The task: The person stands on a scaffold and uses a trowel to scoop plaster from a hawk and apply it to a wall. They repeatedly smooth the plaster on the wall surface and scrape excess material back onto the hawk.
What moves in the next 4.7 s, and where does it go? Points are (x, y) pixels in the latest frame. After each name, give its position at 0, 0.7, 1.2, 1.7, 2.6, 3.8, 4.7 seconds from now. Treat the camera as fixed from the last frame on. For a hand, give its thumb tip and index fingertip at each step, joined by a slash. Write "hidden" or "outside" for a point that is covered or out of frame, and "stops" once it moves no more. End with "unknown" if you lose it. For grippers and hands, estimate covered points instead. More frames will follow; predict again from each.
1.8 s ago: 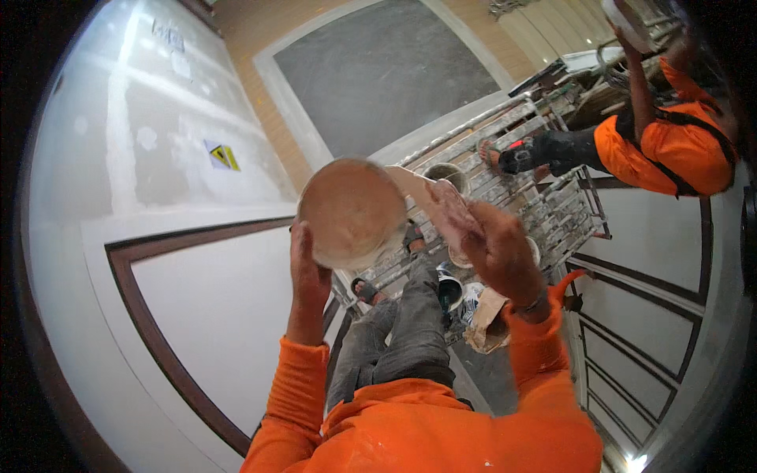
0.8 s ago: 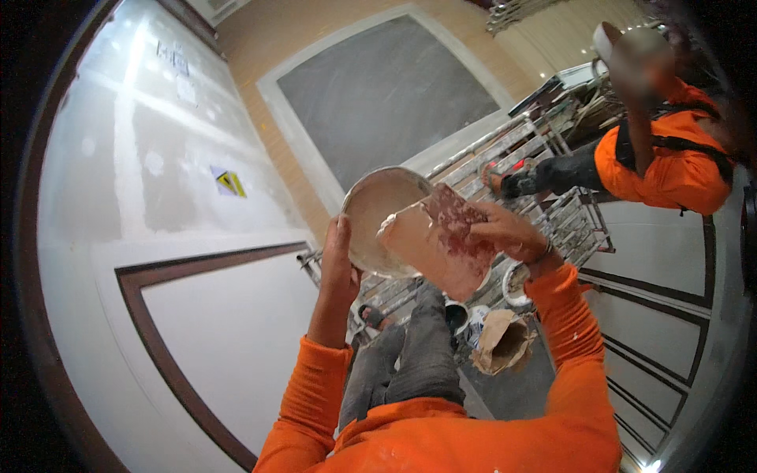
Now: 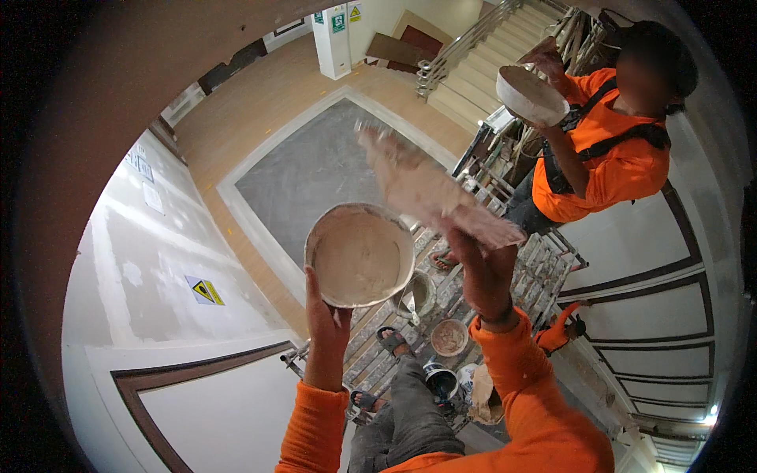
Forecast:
round white plaster bowl: (360, 255) (374, 160) (391, 195) (341, 304) hidden (397, 390) (380, 398)
flat rectangular plaster scraper: (432, 193) (414, 31) (488, 19) (434, 52) (548, 58) (502, 114) (552, 77)
left hand: (307, 269)/(329, 253) (330, 168)/(348, 160) (337, 197)/(356, 190) (297, 313)/(307, 294) unknown
right hand: (452, 230)/(439, 201) (414, 82)/(391, 43) (476, 46)/(489, 17) (468, 77)/(474, 23) (551, 65)/(558, 38) (513, 147)/(521, 99) (558, 73)/(564, 58)

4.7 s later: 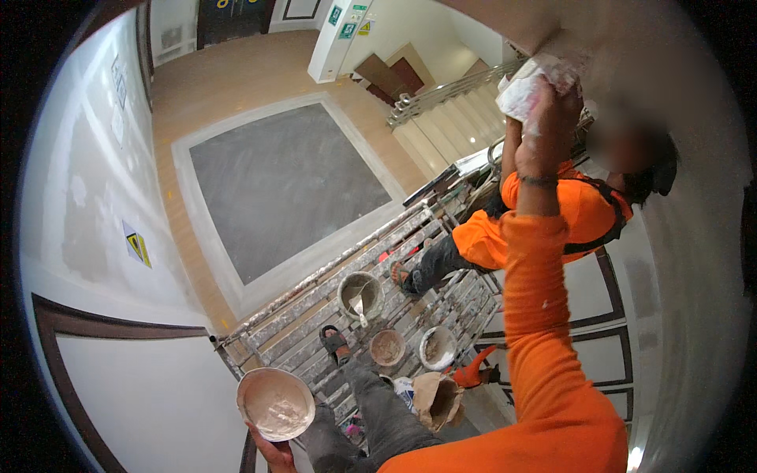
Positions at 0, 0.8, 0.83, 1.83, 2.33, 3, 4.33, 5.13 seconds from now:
round white plaster bowl: (276, 403) (265, 403) (264, 403) (254, 403) (262, 408) (242, 412) (248, 407) (242, 390)
flat rectangular plaster scraper: (535, 85) (431, 106) (467, 146) (353, 37) (468, 18) (229, 255) (480, 67) (563, 52)
left hand: (245, 423)/(257, 406) (235, 421)/(245, 404) (235, 421)/(245, 405) (228, 426)/(238, 409) (238, 433)/(246, 416) (221, 440)/(229, 422) (233, 437)/(239, 422) (226, 427)/(236, 408)
right hand: (542, 81)/(554, 70) (431, 143)/(453, 103) (453, 144)/(476, 111) (325, 135)/(326, 80) (433, 20)/outside (268, 345)/(213, 199) (485, 114)/(505, 80) (552, 66)/(566, 55)

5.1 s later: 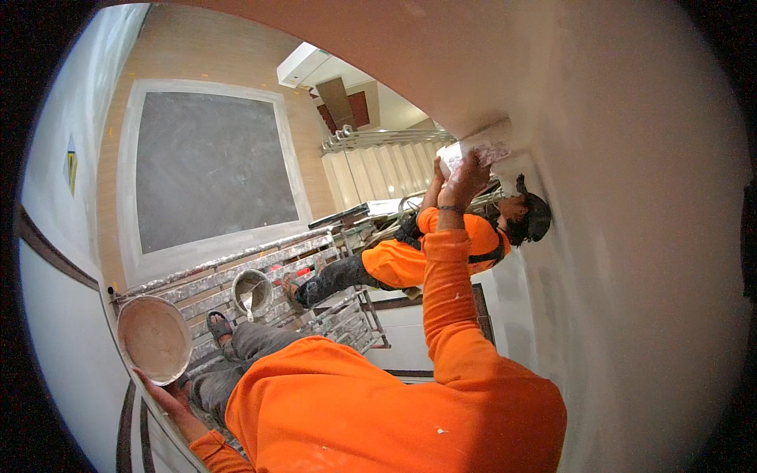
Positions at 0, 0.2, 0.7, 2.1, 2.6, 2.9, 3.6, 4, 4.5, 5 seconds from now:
round white plaster bowl: (154, 339) (153, 355) (140, 362) (142, 374) (143, 375) (144, 374) (142, 372) (144, 376) (140, 388) (140, 383)
flat rectangular plaster scraper: (475, 150) (469, 148) (390, 136) (398, 107) (386, 101) (435, 153) (278, 109) (261, 138) (350, 74) (375, 127)
left hand: (134, 374)/(140, 361) (135, 386)/(141, 375) (123, 397)/(126, 380) (124, 405)/(128, 389) (125, 407)/(129, 392) (126, 406)/(129, 392) (122, 407)/(127, 391) (126, 409)/(131, 393) (125, 420)/(129, 403) (123, 415)/(127, 400)
right hand: (466, 156)/(477, 152) (463, 149)/(469, 146) (389, 165)/(412, 144) (368, 126)/(410, 107) (357, 140)/(382, 112) (418, 157)/(440, 147) (241, 178)/(264, 92) (265, 180)/(275, 148) (295, 107)/(386, 62) (338, 157)/(351, 118)

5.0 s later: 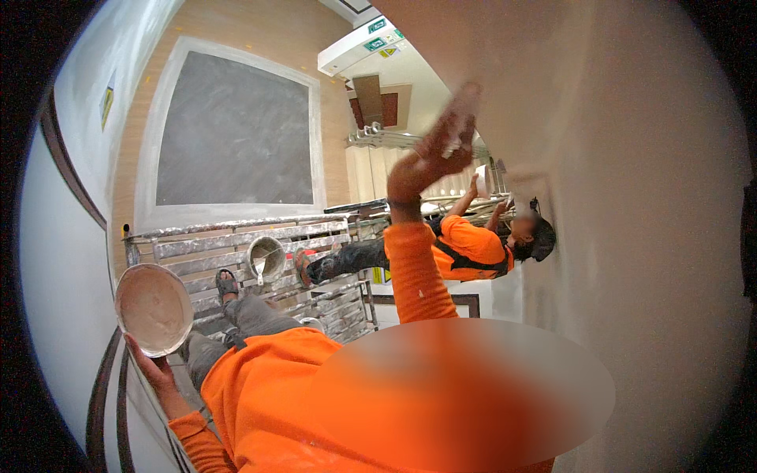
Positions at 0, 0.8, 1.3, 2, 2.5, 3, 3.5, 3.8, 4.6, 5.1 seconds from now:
round white plaster bowl: (154, 310) (154, 308) (156, 304) (163, 294) (158, 299) (166, 300) (161, 300) (160, 302) stops
flat rectangular plaster scraper: (453, 121) (419, 70) (488, 143) (502, 154) (457, 108) (454, 108) (492, 139) (453, 83) (378, 110) (363, 46)
left hand: (127, 338)/(132, 326) (126, 334)/(133, 322) (128, 334)/(135, 322) (132, 320)/(138, 308) (127, 327)/(134, 316) (135, 325)/(141, 316) (131, 328)/(137, 317) (130, 329)/(135, 317) (130, 329)/(136, 316) (128, 337)/(131, 325)
right hand: (422, 134)/(439, 110) (392, 68)/(453, 52) (462, 150)/(488, 136) (493, 153)/(504, 153) (429, 109)/(472, 106) (422, 129)/(438, 112) (485, 142)/(496, 140) (427, 85)/(467, 78) (363, 148)/(389, 124) (320, 62)/(372, 22)

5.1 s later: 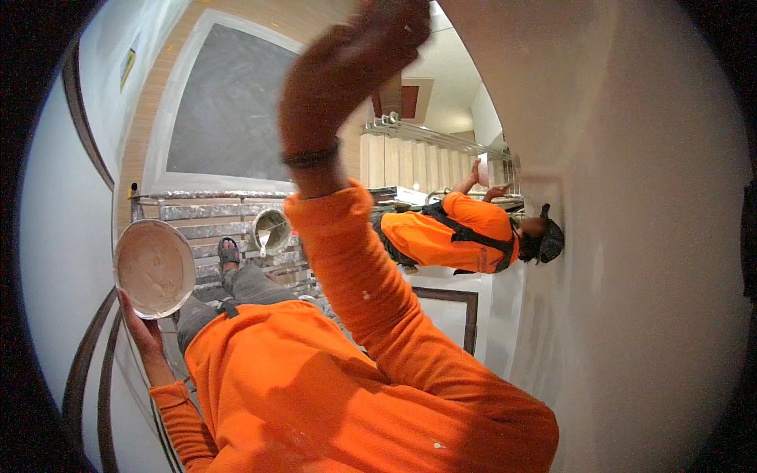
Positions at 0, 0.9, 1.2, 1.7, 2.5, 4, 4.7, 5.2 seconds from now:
round white plaster bowl: (155, 268) (151, 270) (153, 272) (157, 244) (181, 214) (161, 208) (157, 213) (162, 190)
flat rectangular plaster scraper: (396, 18) (500, 116) (419, 5) (212, 158) (204, 208) (219, 180) (195, 206) (239, 197)
left hand: (120, 297)/(125, 286) (118, 296)/(127, 284) (119, 294)/(127, 281) (127, 274)/(126, 257) (160, 227)/(144, 226) (137, 237)/(133, 230) (123, 253)/(123, 231) (123, 241)/(125, 220)
right hand: (351, 29)/outside (475, 113)/(515, 120) outside (248, 180)/(223, 152) (243, 189)/(213, 195) (253, 174)/(227, 170) (235, 193)/(201, 202) (268, 212)/(238, 216)

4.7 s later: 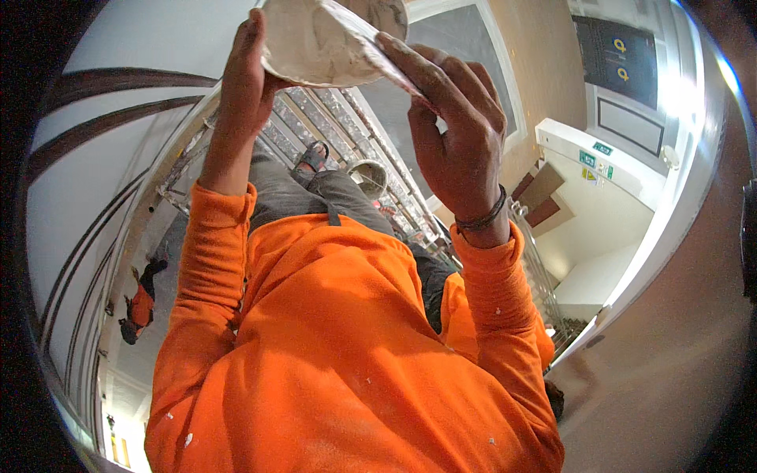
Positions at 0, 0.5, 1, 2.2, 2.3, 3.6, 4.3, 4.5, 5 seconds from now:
round white plaster bowl: (325, 35) (349, 29) (371, 31) (460, 98) (459, 103) (472, 136) (447, 159) (439, 159) (471, 141)
flat rectangular plaster scraper: (376, 50) (402, 109) (473, 124) (519, 153) (516, 151) (473, 205) (459, 215) (457, 213) (472, 194)
left hand: (261, 16)/(280, 17) (273, 15)/(293, 13) (304, 7)/(319, 15) (440, 59)/(427, 56) (445, 65)/(431, 61) (455, 97)/(444, 101) (451, 132)/(431, 123) (443, 130)/(425, 125) (468, 103)/(454, 107)
right hand: (418, 91)/(389, 48) (407, 153)/(383, 120) (472, 168)/(474, 135) (529, 182)/(531, 159) (526, 179)/(527, 156) (462, 241)/(459, 206) (464, 207)/(458, 189) (476, 210)/(466, 191) (497, 223)/(494, 204)

